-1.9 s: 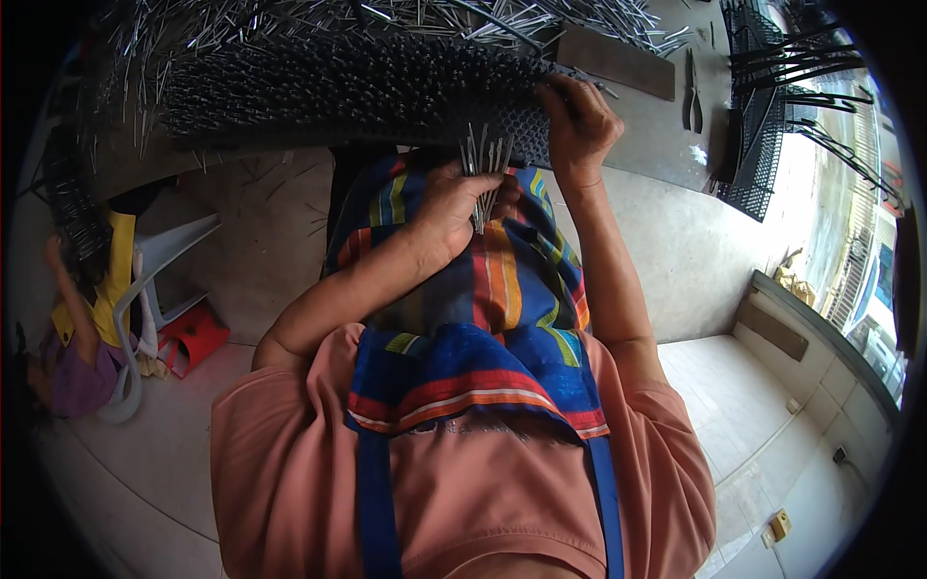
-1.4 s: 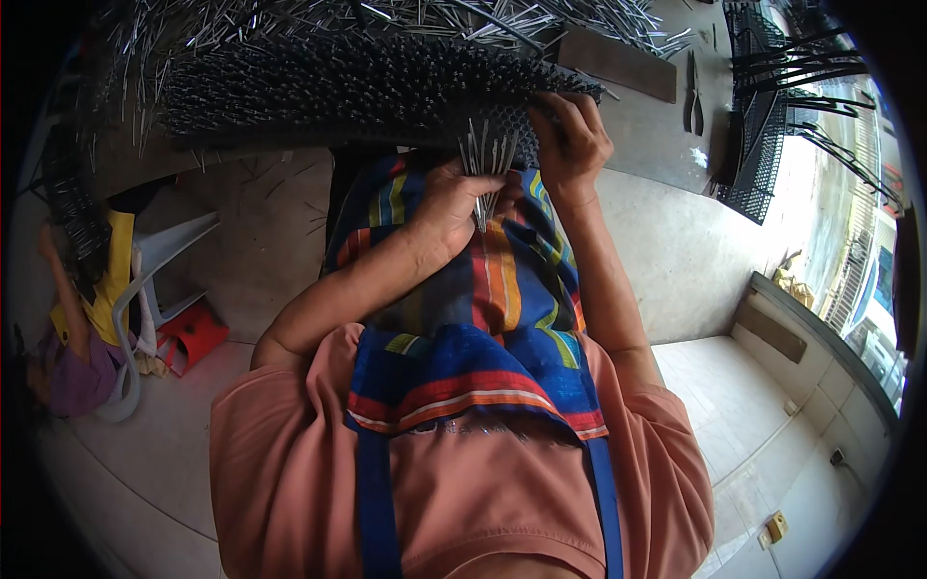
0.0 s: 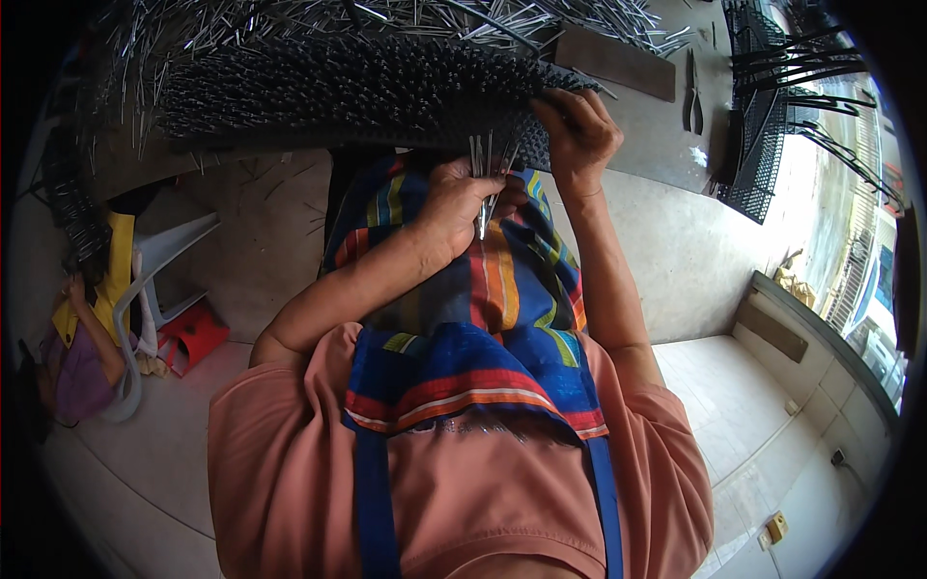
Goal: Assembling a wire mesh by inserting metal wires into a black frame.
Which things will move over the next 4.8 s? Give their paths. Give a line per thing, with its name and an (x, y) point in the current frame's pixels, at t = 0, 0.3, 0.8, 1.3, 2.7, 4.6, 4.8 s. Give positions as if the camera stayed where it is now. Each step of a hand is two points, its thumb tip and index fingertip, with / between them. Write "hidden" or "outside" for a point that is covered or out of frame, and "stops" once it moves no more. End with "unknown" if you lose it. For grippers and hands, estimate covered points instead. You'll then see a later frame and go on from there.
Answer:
small bunch of metal wires: (485, 179) (485, 173) (491, 193) (498, 186) (504, 172) hidden hidden
left hand: (504, 179)/(514, 167) (503, 171)/(509, 159) (502, 204)/(517, 193) (511, 190)/(522, 179) (516, 170)/(528, 165) (540, 167)/(549, 171) (537, 169)/(546, 170)
right hand: (543, 103)/(550, 96) (535, 129)/(539, 126) (590, 112)/(593, 110) (582, 114)/(585, 107) (601, 129)/(605, 128) (610, 126)/(614, 125) (599, 127)/(606, 122)

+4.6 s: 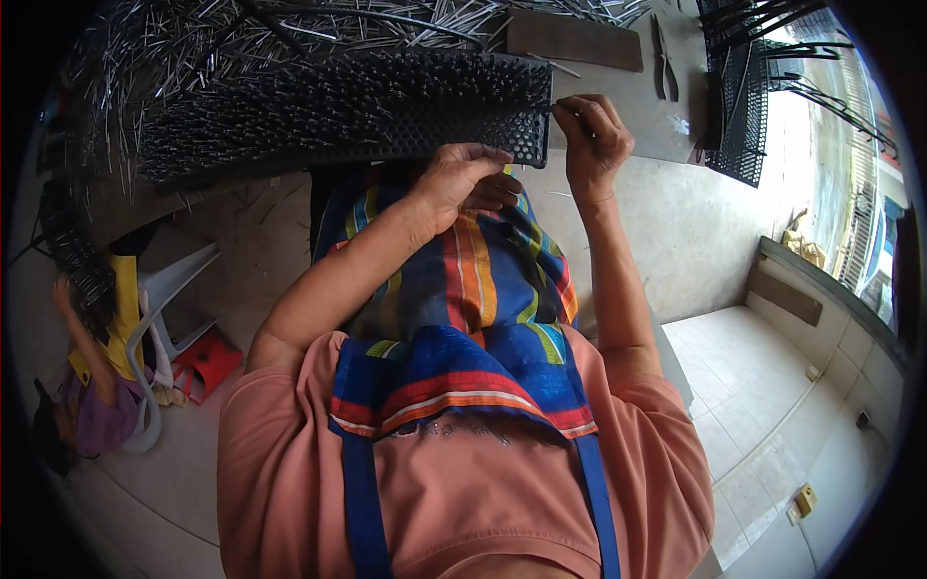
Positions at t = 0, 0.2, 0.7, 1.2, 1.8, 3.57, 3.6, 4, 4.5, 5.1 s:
thick bunch of metal wires: hidden hidden hidden hidden hidden outside outside outside (465, 226) (430, 200)
left hand: (501, 160)/(512, 163) (499, 162)/(510, 161) (498, 164)/(510, 160) (493, 167)/(504, 162) outside outside outside outside (480, 267)/(497, 236) (456, 228)/(460, 190)
right hand: (565, 106)/(569, 104) (555, 108)/(560, 102) (546, 110)/(551, 99) (548, 119)/(543, 87) (564, 116)/(569, 98) outside outside outside (514, 180)/(492, 159) (463, 185)/(469, 197)

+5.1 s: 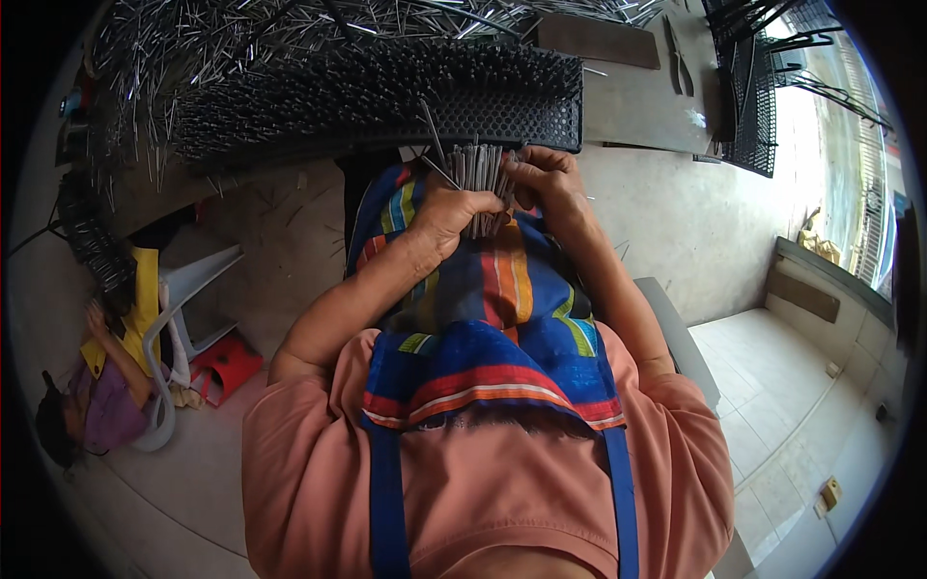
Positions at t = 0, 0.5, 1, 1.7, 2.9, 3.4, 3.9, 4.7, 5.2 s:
thick bunch of metal wires: (478, 178) (454, 178) (451, 170) (447, 165) (456, 166) stops
left hand: (503, 205)/(506, 169) (479, 206)/(473, 171) (477, 187)/(470, 162) (474, 181)/(463, 153) (480, 184)/(471, 155) stops
right hand: (509, 165)/(515, 176) (509, 93)/(506, 86) (502, 89)/(499, 79) (485, 94)/(485, 83) (513, 86)/(514, 78) (497, 83)/(496, 73) (504, 89)/(504, 80) (501, 102)/(496, 85) (501, 85)/(504, 79)

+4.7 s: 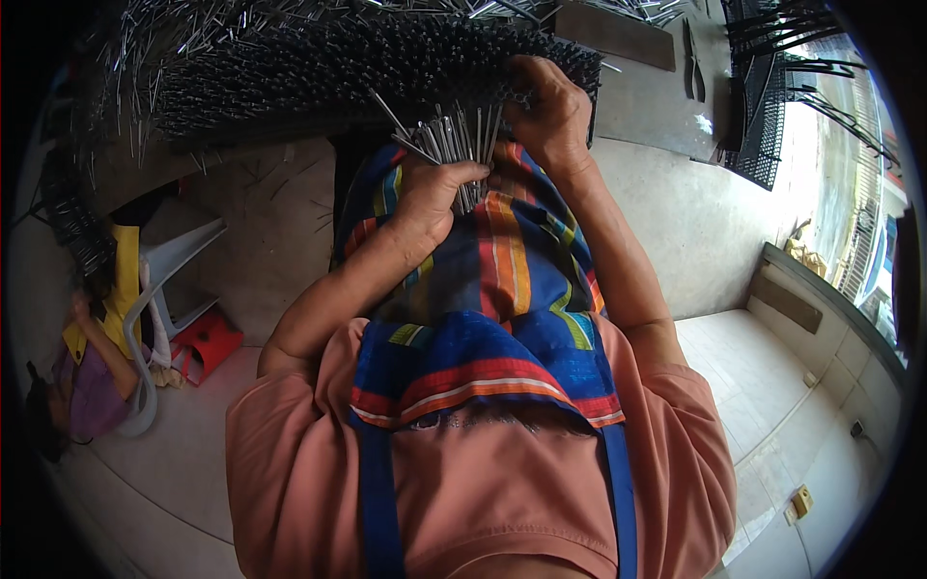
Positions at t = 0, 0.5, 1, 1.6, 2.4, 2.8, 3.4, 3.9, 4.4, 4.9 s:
thick bunch of metal wires: (461, 148) (460, 149) (471, 150) (478, 156) (473, 154) (474, 152) (485, 153) (483, 150) (489, 154) (494, 151)
left hand: (485, 172)/(479, 136) (483, 172)/(477, 141) (497, 168)/(494, 138) (501, 177)/(501, 147) (499, 178)/(499, 145) (504, 174)/(505, 143) (511, 175)/(512, 150) (510, 171)/(513, 144) (513, 172)/(512, 151) (520, 173)/(518, 154)
right hand: (515, 90)/(512, 72) (517, 72)/(520, 66) (509, 125)/(514, 131) (552, 80)/(558, 73) (539, 74)/(543, 68) (518, 131)/(521, 133) (562, 86)/(564, 81) (551, 93)/(556, 90) (597, 94)/(598, 89) (571, 93)/(576, 85)

